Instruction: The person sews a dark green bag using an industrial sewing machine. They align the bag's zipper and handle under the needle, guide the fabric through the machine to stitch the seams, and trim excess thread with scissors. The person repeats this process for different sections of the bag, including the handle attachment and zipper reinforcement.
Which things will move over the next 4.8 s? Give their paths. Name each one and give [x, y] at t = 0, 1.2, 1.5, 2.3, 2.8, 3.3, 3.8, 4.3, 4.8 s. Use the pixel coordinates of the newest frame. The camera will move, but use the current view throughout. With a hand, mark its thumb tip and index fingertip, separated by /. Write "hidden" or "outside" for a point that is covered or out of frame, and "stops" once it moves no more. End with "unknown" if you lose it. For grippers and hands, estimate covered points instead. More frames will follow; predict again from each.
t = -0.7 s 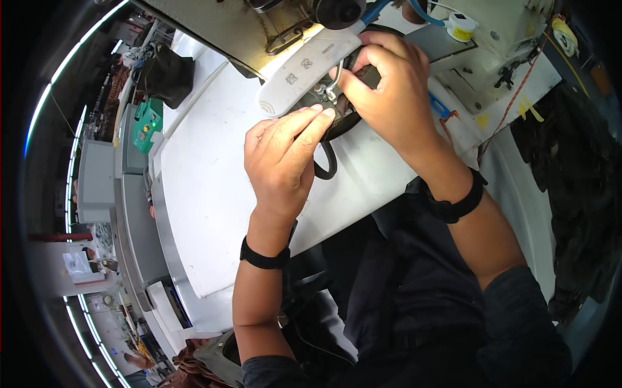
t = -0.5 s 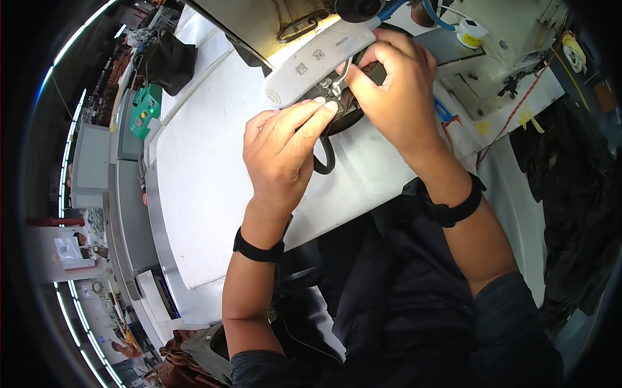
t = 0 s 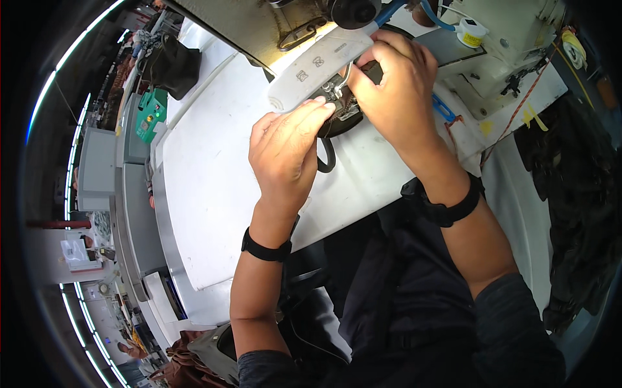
dark green bag: [348, 103] [281, 69] [289, 72] [234, 79] [214, 143] [228, 166] [229, 165] [227, 170] [239, 186]
blue thread snips: [443, 109] [443, 109] [443, 109] [443, 109] [443, 109] [423, 104] [312, 157] [326, 157] [383, 131]
left hand: [310, 125]/[328, 108] [312, 148]/[310, 87] [316, 110]/[310, 72] [237, 123]/[249, 81] [251, 178]/[254, 146] [280, 208]/[292, 181] [281, 205]/[292, 181] [279, 210]/[288, 186] [292, 225]/[308, 182]

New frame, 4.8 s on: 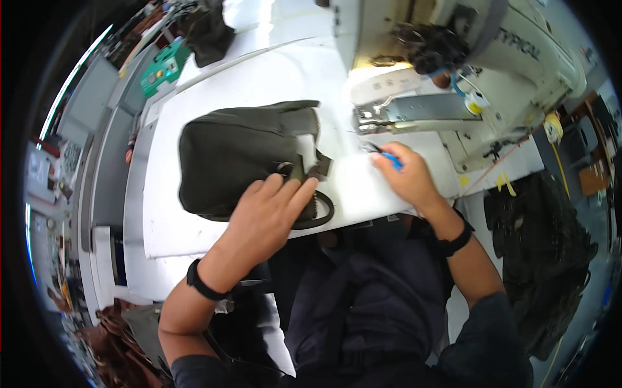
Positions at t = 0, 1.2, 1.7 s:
dark green bag: [248, 160] [185, 171] [186, 171]
blue thread snips: [387, 156] [409, 156] [409, 154]
left hand: [281, 214]/[313, 178] [150, 234]/[136, 216] [156, 239]/[151, 197]
right hand: [373, 159]/[379, 154] [399, 155]/[399, 155] [400, 155]/[400, 155]

